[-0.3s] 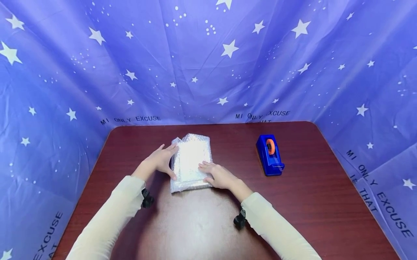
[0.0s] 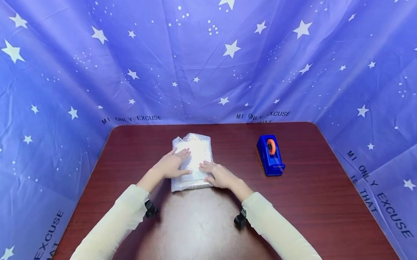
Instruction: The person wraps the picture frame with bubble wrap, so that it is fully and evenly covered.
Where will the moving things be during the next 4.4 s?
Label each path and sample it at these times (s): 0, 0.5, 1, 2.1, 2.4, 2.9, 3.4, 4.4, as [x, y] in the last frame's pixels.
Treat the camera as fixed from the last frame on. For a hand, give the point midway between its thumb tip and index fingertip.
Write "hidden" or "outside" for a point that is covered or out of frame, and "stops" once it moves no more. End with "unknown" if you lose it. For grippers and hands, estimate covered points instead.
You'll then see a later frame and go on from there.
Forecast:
right hand: [204, 174] [204, 174] [204, 173] [265, 159] [289, 163] [286, 168] [282, 168] [283, 166]

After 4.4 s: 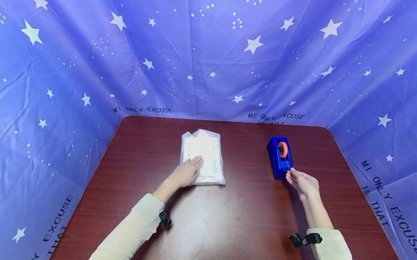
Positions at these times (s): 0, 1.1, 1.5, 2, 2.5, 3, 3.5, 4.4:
right hand: [295, 171] [295, 173] [298, 175] [298, 181] [299, 181] [296, 178] stops

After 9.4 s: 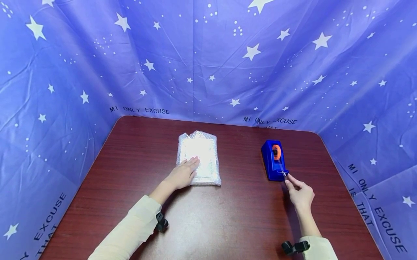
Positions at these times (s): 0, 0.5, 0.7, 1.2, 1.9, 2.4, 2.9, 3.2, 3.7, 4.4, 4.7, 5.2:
strip of clear tape: [285, 177] [286, 176] [286, 176] [287, 180] [274, 180] [261, 177] [249, 168] [238, 161] [219, 150] [200, 157] stops
right hand: [292, 178] [294, 178] [294, 177] [294, 179] [278, 180] [267, 179] [255, 172] [244, 163] [224, 151] [206, 157] stops

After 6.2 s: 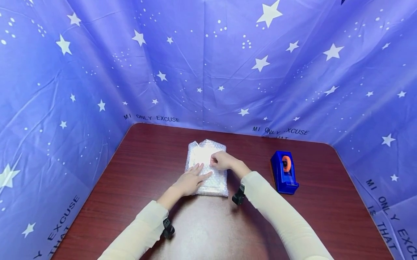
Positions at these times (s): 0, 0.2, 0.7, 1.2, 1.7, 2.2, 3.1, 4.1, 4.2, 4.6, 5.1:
right hand: [216, 167] [215, 167] [215, 167] [222, 162] [222, 161] [219, 169] [219, 172] stops

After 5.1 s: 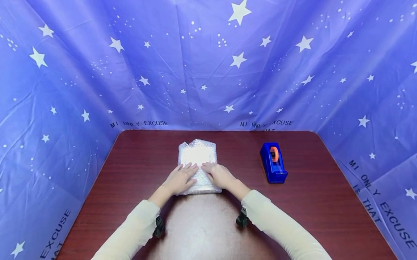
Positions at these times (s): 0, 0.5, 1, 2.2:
left hand: [200, 174] [200, 174] [194, 170] [186, 166]
right hand: [207, 170] [208, 170] [210, 167] [223, 166]

